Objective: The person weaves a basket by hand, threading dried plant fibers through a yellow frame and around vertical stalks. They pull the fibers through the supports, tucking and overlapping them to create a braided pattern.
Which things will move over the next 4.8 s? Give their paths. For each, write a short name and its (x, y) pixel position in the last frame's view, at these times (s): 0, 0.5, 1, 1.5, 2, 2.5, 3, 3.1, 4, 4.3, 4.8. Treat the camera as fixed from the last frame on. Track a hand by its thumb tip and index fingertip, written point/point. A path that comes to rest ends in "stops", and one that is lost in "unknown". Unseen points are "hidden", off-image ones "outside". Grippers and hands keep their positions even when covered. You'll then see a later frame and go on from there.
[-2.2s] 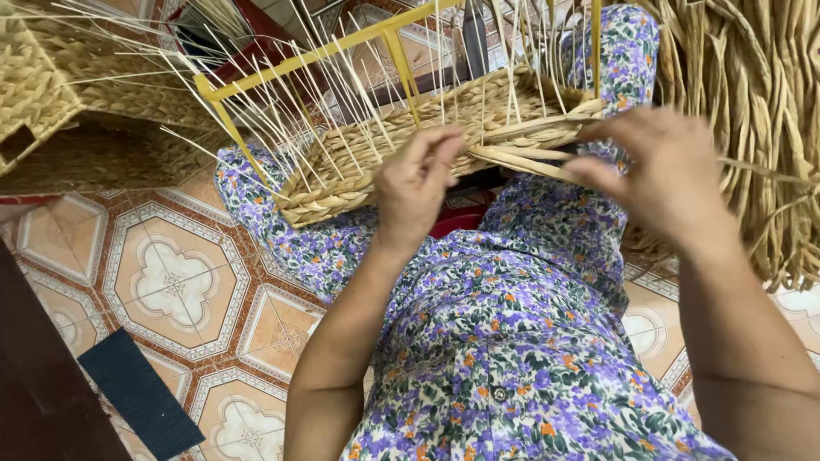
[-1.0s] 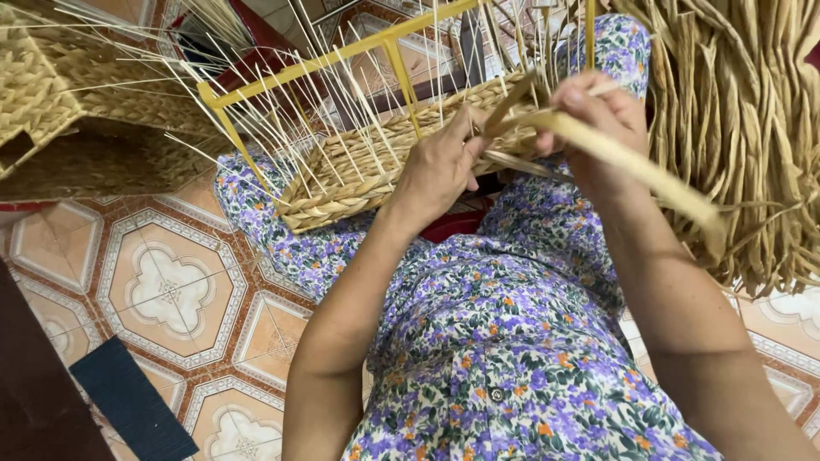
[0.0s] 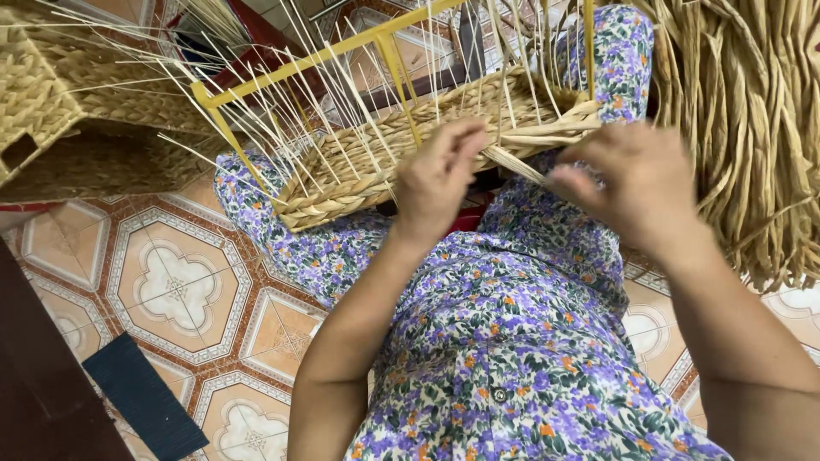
dried fiber strand: (557, 128) (570, 128) (573, 170) (587, 191) (584, 181) (641, 80) (634, 107) (646, 79) (623, 121) (584, 118) (571, 137)
dried fiber strand: (525, 169) (609, 50) (628, 35) (583, 133) (602, 117) (573, 128) (570, 145) (573, 160) (563, 152) (596, 140) (645, 61)
left hand: (481, 138)/(482, 128) (515, 127)/(504, 122) (503, 121)/(501, 119) (530, 129)/(544, 122) (509, 134)/(507, 104) (540, 121)/(530, 116) (531, 120)/(536, 112) (542, 115)/(541, 113) (532, 134)/(534, 101) (572, 148)/(571, 138) (556, 121)/(557, 110)
right hand: (553, 182)/(574, 168) (555, 142)/(550, 138) (608, 83)/(601, 100) (606, 145)/(607, 124) (580, 165)/(603, 104) (584, 125)/(593, 114) (645, 65)/(629, 90) (630, 103)/(618, 115) (574, 178)/(596, 156) (632, 147)/(643, 136) (564, 102)/(571, 95)

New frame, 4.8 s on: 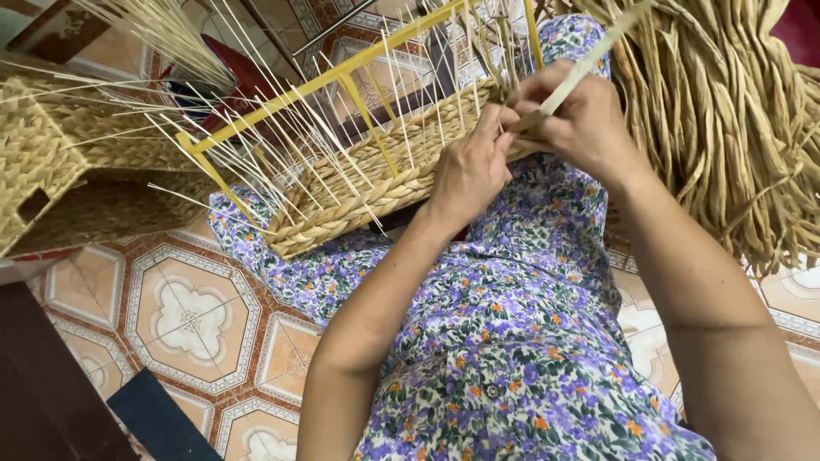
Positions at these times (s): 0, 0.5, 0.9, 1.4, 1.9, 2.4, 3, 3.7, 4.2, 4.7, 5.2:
dried fiber strand: (528, 143) (582, 167) (583, 162) (540, 144) (561, 86) (573, 22) (556, 57) (579, 26) (674, 64) (737, 42) (706, 43)
dried fiber strand: (583, 67) (551, 114) (549, 117) (610, 91) (568, 122) (656, 78) (570, 125) (594, 118) (610, 128) (574, 114) (569, 99)
left hand: (511, 131)/(510, 120) (521, 123)/(518, 122) (514, 113)/(516, 105) (512, 125)/(499, 76) (538, 127)/(528, 125) (535, 123)/(523, 119) (504, 96)/(511, 79) (307, 180)/(305, 166) (415, 178)/(427, 169) (528, 105)/(538, 95) (543, 94)/(538, 76)
right hand: (516, 112)/(522, 105) (569, 100)/(575, 46) (569, 113)/(584, 106) (551, 154)/(551, 137) (585, 86)/(589, 77) (547, 88)/(535, 76) (581, 79)/(573, 70) (641, 59)/(629, 72) (692, 90)/(682, 95) (601, 105)/(602, 95) (569, 67)/(570, 66)

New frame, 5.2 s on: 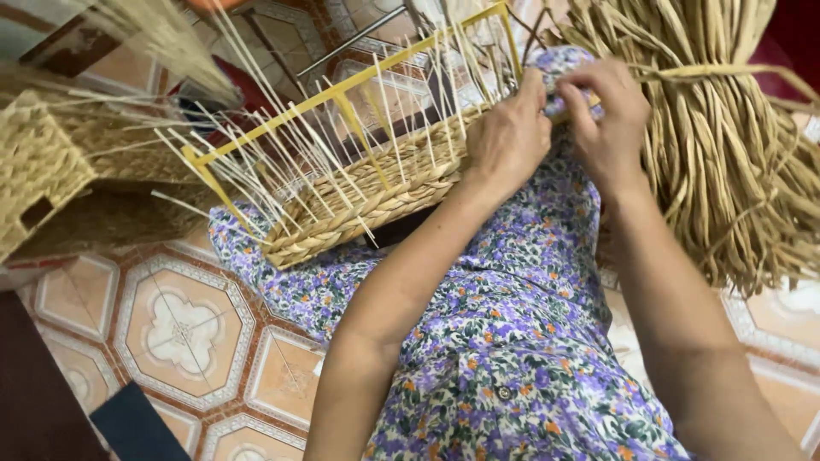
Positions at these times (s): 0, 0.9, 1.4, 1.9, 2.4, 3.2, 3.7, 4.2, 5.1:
partly woven basket with yellow frame: (378, 147) (383, 173) (373, 178) (368, 183) (383, 185) (405, 168) (403, 161) (400, 169) (364, 176)
dried fiber strand: (692, 72) (466, 264) (490, 295) (465, 296) (513, 315) (536, 330) (569, 338) (486, 318) (381, 273)
dried fiber strand: (564, 118) (429, 210) (452, 274) (314, 149) (385, 232) (473, 234) (474, 231) (457, 221) (489, 214)
dried fiber strand: hidden hidden hidden hidden hidden (708, 55) hidden hidden (488, 206)
left hand: (540, 111)/(536, 94) (291, 255)/(290, 241) (310, 258)/(302, 250) (280, 266)/(279, 256) (322, 256)/(329, 241) (316, 256)/(322, 244) (315, 254)/(320, 241) (327, 249)/(308, 228) (324, 275)/(308, 274)
right hand: (565, 87)/(566, 86) (510, 177)/(502, 123) (456, 209)/(434, 212) (296, 244)/(301, 243) (368, 265)/(367, 236) (674, 62)/(679, 53) unknown

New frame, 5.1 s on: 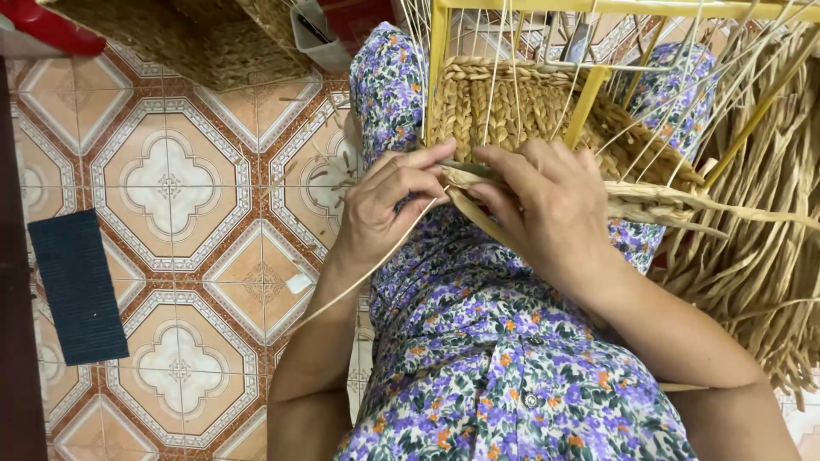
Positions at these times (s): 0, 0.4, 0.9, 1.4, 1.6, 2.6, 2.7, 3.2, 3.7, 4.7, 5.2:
dried fiber strand: (487, 224) (471, 207) (591, 124) (622, 160) (612, 169) (576, 175) (582, 181) (513, 191) (573, 246) (561, 262) (547, 277)
dried fiber strand: (641, 215) (663, 217) (604, 207) hidden hidden (515, 203) (508, 209) (592, 101) (614, 94) (603, 193) (592, 215)
dried fiber strand: (692, 201) (681, 201) (617, 191) (693, 241) (664, 233) (522, 193) (522, 199) (675, 98) (701, 66) (669, 209) (713, 226)
left hand: (448, 197)/(439, 187) (456, 160)/(444, 155) (479, 163)/(477, 167) (467, 159)/(470, 149) (468, 158)/(468, 151) (464, 161)/(469, 124) (477, 165)/(488, 124) (484, 163)/(479, 153) (494, 159)/(497, 147) (501, 177)/(506, 122) (511, 171)/(511, 166)
right hand: (475, 191)/(483, 155) (475, 202)/(499, 182) (645, 153)/(616, 136) (514, 162)/(500, 117) (504, 167)/(499, 147) (532, 239)/(560, 205) (526, 242)/(543, 217) (544, 230)/(514, 195) (590, 156)/(574, 174) (559, 250)/(539, 244) (553, 162)/(551, 136)

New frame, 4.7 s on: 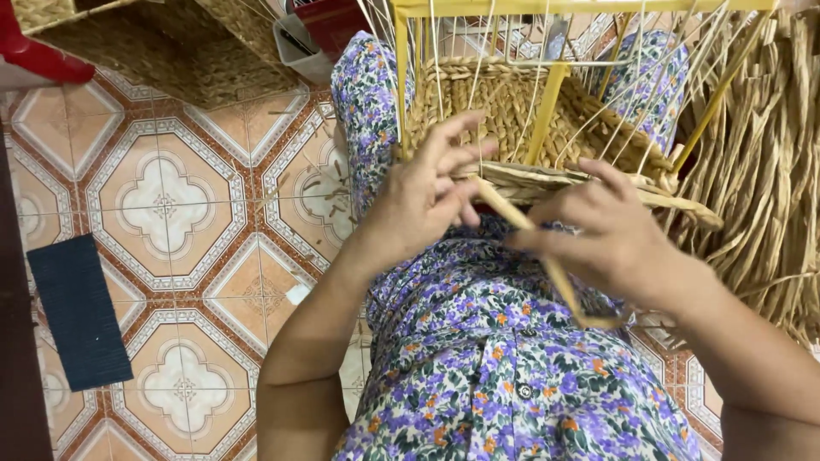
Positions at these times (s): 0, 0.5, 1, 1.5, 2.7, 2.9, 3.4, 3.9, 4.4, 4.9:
partly woven basket with yellow frame: (538, 109) (542, 121) (543, 115) (550, 114) (543, 116) (541, 114) (546, 121) (552, 120) (555, 120) (547, 113)
dried fiber strand: (545, 256) (531, 272) (679, 168) (700, 124) (556, 188) (583, 200) (548, 202) (588, 236) (595, 242) (595, 242)
dried fiber strand: (577, 186) (569, 209) (563, 228) (578, 231) (566, 201) (623, 82) (621, 84) (461, 106) (468, 118) (634, 173)
dried fiber strand: (641, 199) (686, 212) (581, 238) (593, 244) (569, 197) (660, 132) (730, 71) (565, 140) (605, 185) (699, 199)
left hand: (476, 176)/(477, 122) (487, 170)/(488, 165) (508, 166)/(502, 164) (522, 186)/(533, 166) (530, 194)/(538, 165) (520, 171)/(507, 165) (519, 172)/(508, 170) (528, 174)/(533, 167) (460, 170)/(460, 154) (449, 169)/(452, 156)
right hand: (541, 245)/(519, 241) (527, 158)/(524, 133) (578, 178)/(585, 124) (602, 177)/(613, 131) (591, 193)/(594, 183) (583, 207)/(615, 192) (561, 173)/(555, 147) (559, 157)/(571, 114) (607, 214)/(592, 178) outside/(810, 211)

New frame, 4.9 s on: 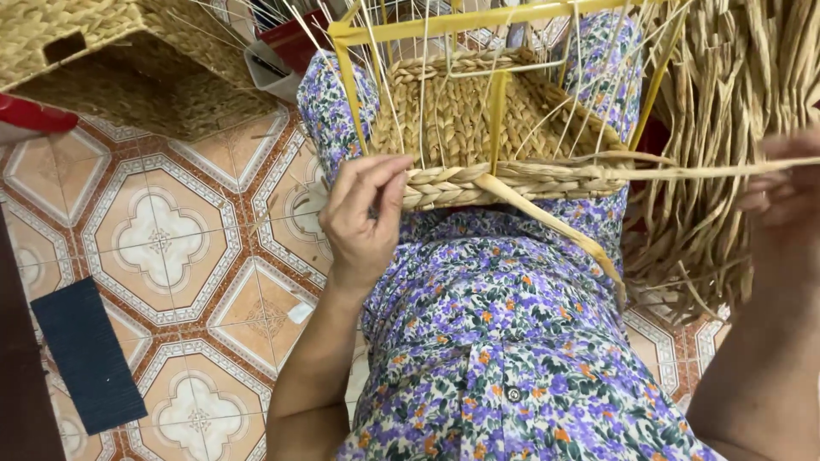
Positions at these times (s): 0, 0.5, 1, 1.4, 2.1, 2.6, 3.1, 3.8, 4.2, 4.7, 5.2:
dried fiber strand: (564, 230) (589, 176) (663, 65) (677, 134) (598, 170) (683, 218) (603, 197) (582, 222) (593, 232) (591, 233) (593, 241)
dried fiber strand: (589, 159) (601, 160) (599, 187) (598, 209) (608, 208) (600, 233) (600, 99) (591, 125) (599, 178) (614, 129) (617, 158)
dried fiber strand: (666, 173) (626, 189) (568, 233) (571, 246) (589, 242) (555, 226) (621, 138) (647, 169) (671, 169) (672, 199) (636, 166)
left hand: (410, 176)/(410, 163) (499, 182)/(516, 165) (494, 169)/(497, 162) (520, 158)/(512, 152) (546, 168)/(547, 159) (520, 149)/(522, 148) (541, 158)/(531, 152) (539, 161)/(537, 152) (547, 196)/(542, 178) (544, 168)/(537, 161) (554, 176)/(548, 168)
right hand: (798, 171)/(773, 173) (642, 210)/(635, 191) (559, 150)/(546, 142) (653, 169)/(646, 153) (630, 180)/(629, 168) (600, 253)/(583, 237) (645, 236)/(646, 228) (671, 151)/(660, 155) (709, 140)/(685, 149) (756, 209)/(731, 200) (733, 198)/(679, 212)

